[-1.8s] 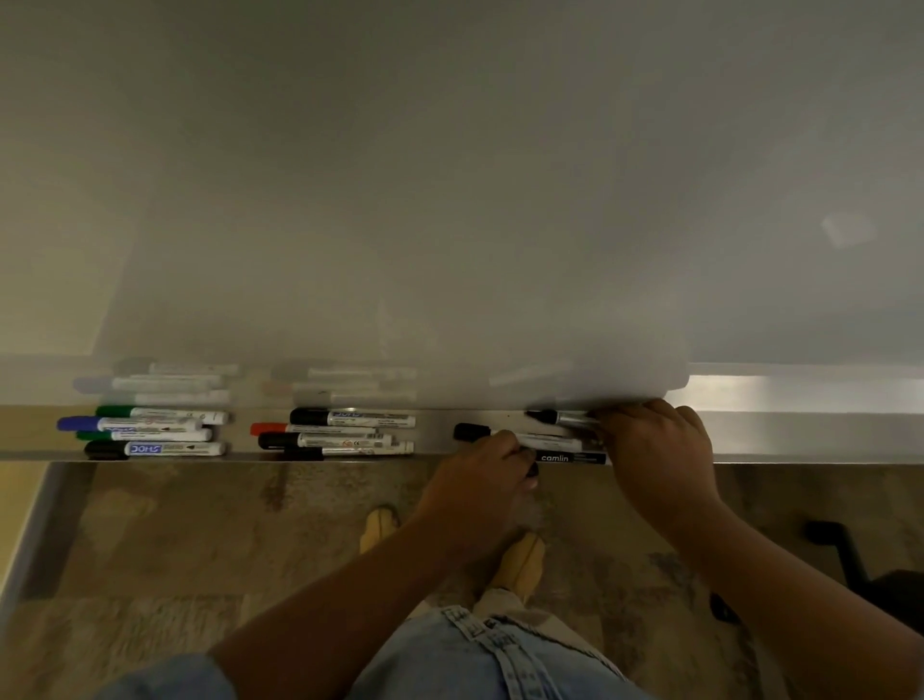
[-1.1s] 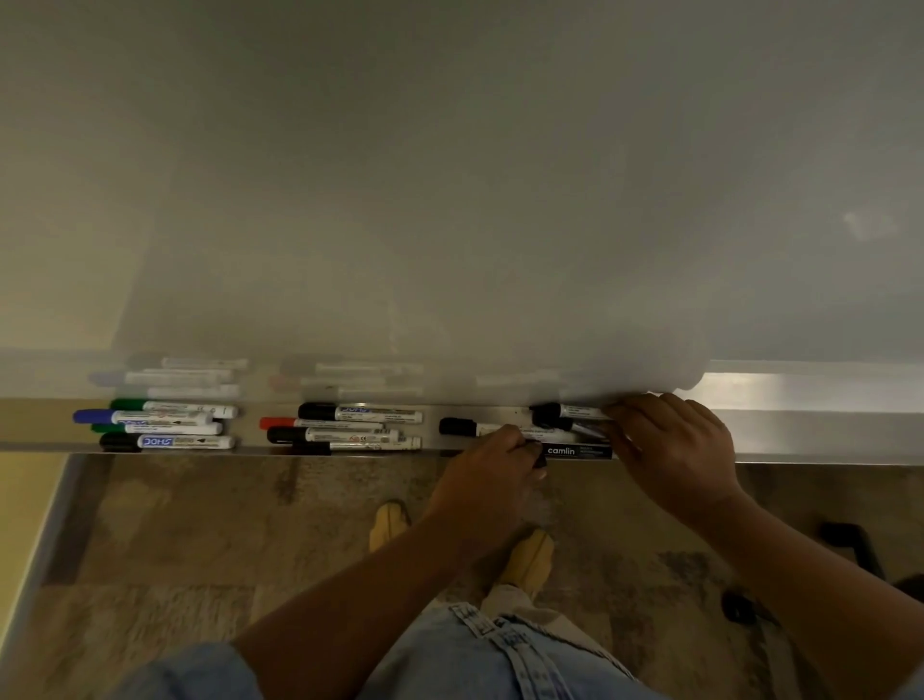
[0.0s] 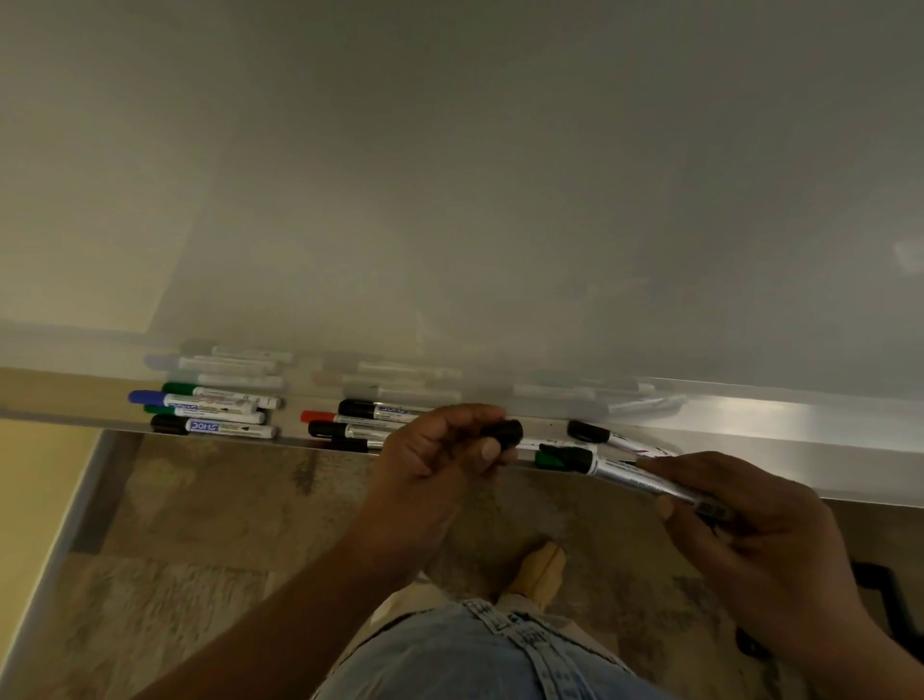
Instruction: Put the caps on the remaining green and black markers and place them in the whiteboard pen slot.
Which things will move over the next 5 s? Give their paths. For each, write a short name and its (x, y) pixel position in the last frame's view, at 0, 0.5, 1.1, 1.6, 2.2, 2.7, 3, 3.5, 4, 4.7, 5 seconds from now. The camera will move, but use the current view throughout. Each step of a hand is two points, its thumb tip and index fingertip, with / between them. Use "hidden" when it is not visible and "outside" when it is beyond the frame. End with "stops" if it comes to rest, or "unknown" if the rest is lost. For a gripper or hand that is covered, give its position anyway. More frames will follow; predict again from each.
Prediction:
black marker with silvery barrel: (635, 478) (638, 482) (640, 481) (601, 519) (574, 527) (585, 467) (558, 435) (559, 434) (559, 434) (541, 433) (514, 436)
black marker cap: (502, 433) (512, 430) (519, 428) (507, 500) (498, 530) (535, 460) (513, 425) (512, 425) (512, 425) (492, 425) (462, 431)
green-capped black Camlin marker: (580, 463) (580, 463) (580, 463) (580, 463) (580, 463) (580, 463) (580, 463) (580, 463) (587, 465) (563, 462) (531, 460)
black-capped white marker: (544, 444) (544, 444) (544, 444) (544, 444) (544, 444) (544, 444) (544, 444) (544, 444) (544, 444) (531, 444) (520, 450)
slim black-capped white marker: (624, 443) (624, 443) (624, 443) (624, 443) (624, 443) (624, 443) (620, 438) (616, 433) (607, 435) (582, 433) (552, 429)
green-capped white marker: (219, 395) (219, 395) (219, 395) (219, 395) (219, 395) (219, 395) (219, 395) (219, 395) (219, 395) (238, 396) (256, 394)
blue-capped white marker: (192, 403) (192, 403) (192, 403) (192, 403) (192, 403) (192, 403) (192, 403) (192, 403) (194, 401) (225, 405) (241, 404)
green-capped white marker: (204, 414) (204, 414) (204, 414) (204, 414) (204, 414) (204, 414) (204, 414) (204, 414) (204, 414) (230, 416) (224, 414)
black-capped DOMS marker: (212, 427) (212, 427) (212, 427) (212, 427) (212, 427) (212, 427) (212, 427) (212, 427) (212, 427) (235, 427) (237, 428)
black-capped white marker: (393, 414) (393, 414) (393, 414) (393, 414) (393, 414) (393, 414) (393, 414) (393, 414) (393, 414) (393, 414) (373, 409)
left hand: (493, 444)/(501, 408) (511, 440)/(523, 414) (509, 428)/(507, 422) (508, 417)/(531, 473) (497, 438)/(569, 525) (550, 412)/(544, 460) (522, 424)/(523, 426) (402, 417)/(399, 410) (153, 395)/(120, 394) (217, 383)/(160, 383) (236, 383)/(168, 385)
right hand: (659, 504)/(638, 460) (660, 513)/(645, 447) (672, 515)/(650, 472) (627, 531)/(589, 484) (606, 532)/(554, 496) (597, 483)/(588, 454) (601, 460)/(596, 428) (620, 467)/(633, 436) (604, 471)/(643, 441) (573, 431)/(655, 435) (545, 425)/(624, 427)

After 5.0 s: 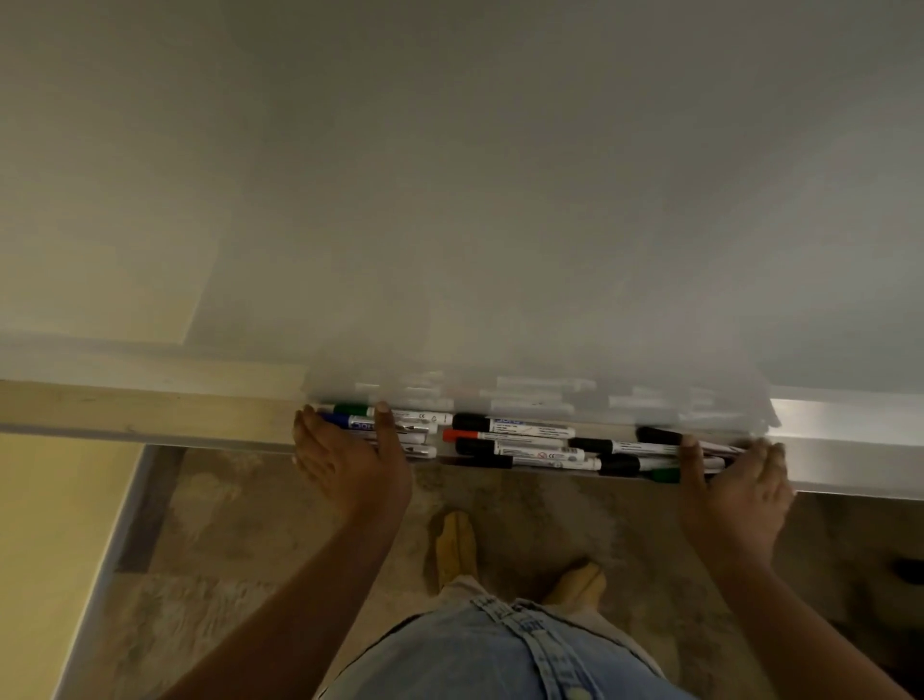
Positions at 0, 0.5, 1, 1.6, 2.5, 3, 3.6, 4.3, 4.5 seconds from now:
black marker with silvery barrel: (632, 449) (630, 449) (663, 449) (684, 452) (678, 449) (682, 447) (669, 445) (653, 442) (653, 442)
black marker cap: (591, 446) (587, 444) hidden hidden hidden hidden (594, 438) (609, 439) (609, 439)
green-capped black Camlin marker: (676, 475) (699, 473) (706, 473) (722, 476) (706, 470) (704, 473) (693, 472) (682, 469) (682, 469)
black-capped white marker: (660, 465) (660, 464) (680, 461) (688, 463) (685, 457) (692, 460) (681, 456) (666, 454) (666, 454)
slim black-capped white marker: (693, 443) (692, 441) (690, 436) (711, 437) (702, 437) (699, 437) (685, 433) (674, 433) (674, 433)
green-capped white marker: (370, 436) (379, 435) (376, 434) (376, 434) (376, 434) (376, 434) (376, 434) (378, 435) (391, 436)
black-capped DOMS marker: (378, 449) (389, 448) (386, 448) (386, 448) (386, 448) (386, 448) (386, 448) (387, 448) (399, 449)
left hand: (382, 404)/(304, 407) (388, 408)/(310, 406) (641, 480)/(637, 450) (643, 471)/(666, 429) (653, 483)/(653, 438) (666, 511)/(665, 454) (639, 519)/(645, 455) (354, 423)/(310, 418) (378, 417)/(352, 409)
right hand: (693, 439)/(762, 439) (705, 449)/(760, 431) (710, 477)/(720, 436) (721, 486)/(714, 465) (751, 454)/(766, 432) (730, 457)/(740, 438) (717, 481)/(738, 439) (691, 454)/(730, 437) (692, 456)/(731, 438)

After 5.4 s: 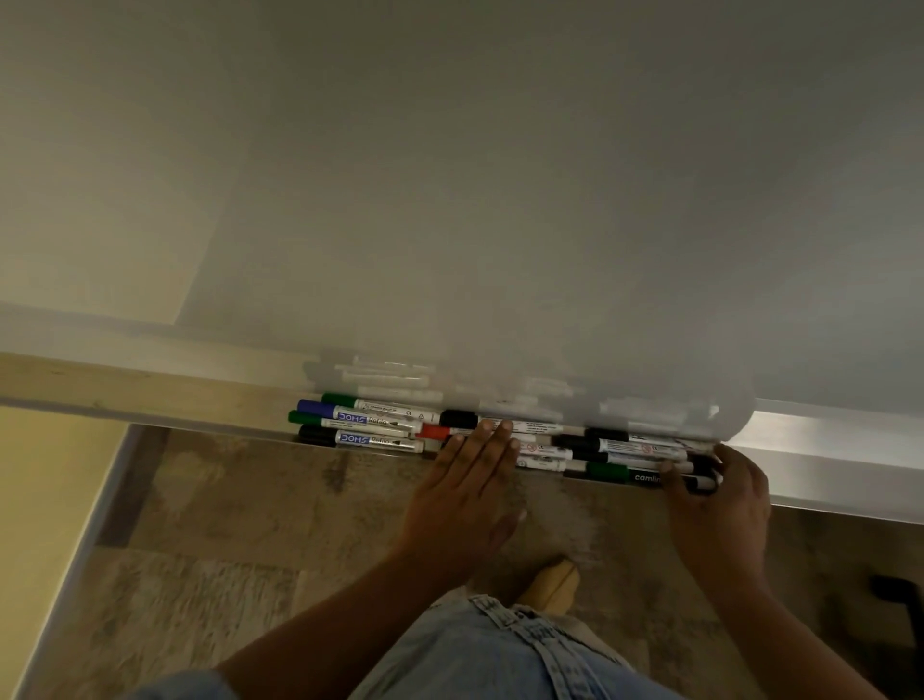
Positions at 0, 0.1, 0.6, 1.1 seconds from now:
left hand: (520, 507)/(505, 439) (525, 506)/(508, 436) (318, 419)/(286, 396) (336, 429)/(284, 402)

